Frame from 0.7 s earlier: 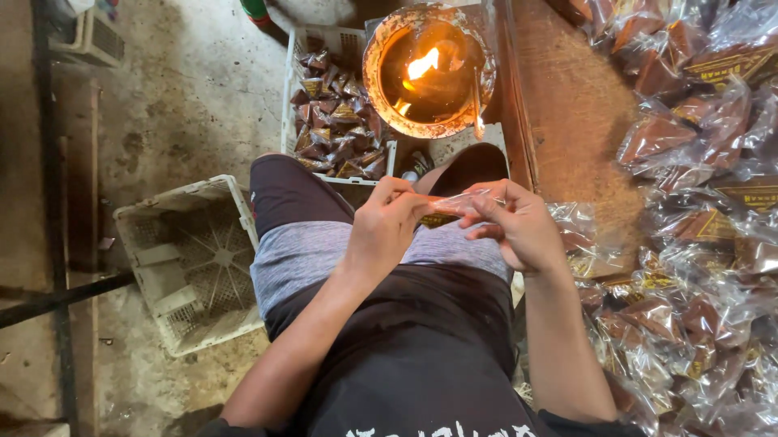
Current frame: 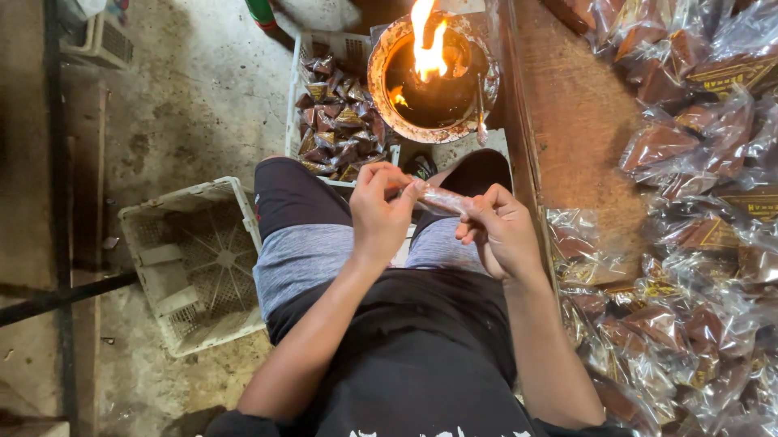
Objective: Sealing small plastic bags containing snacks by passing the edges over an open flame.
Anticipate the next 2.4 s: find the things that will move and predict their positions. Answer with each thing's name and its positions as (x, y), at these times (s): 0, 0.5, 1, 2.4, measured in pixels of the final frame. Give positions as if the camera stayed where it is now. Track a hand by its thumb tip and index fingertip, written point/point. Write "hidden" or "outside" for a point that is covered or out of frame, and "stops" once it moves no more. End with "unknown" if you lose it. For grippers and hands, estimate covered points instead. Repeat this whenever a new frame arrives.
small clear plastic snack bag: (442, 200) (424, 139) (416, 126) (409, 221)
left hand: (419, 182)/(406, 183) (434, 153)/(429, 150) (424, 108)/(423, 119) (410, 240)/(408, 200)
right hand: (466, 199)/(476, 215) (515, 201)/(525, 190) (521, 214)/(524, 210) (426, 225)/(450, 205)

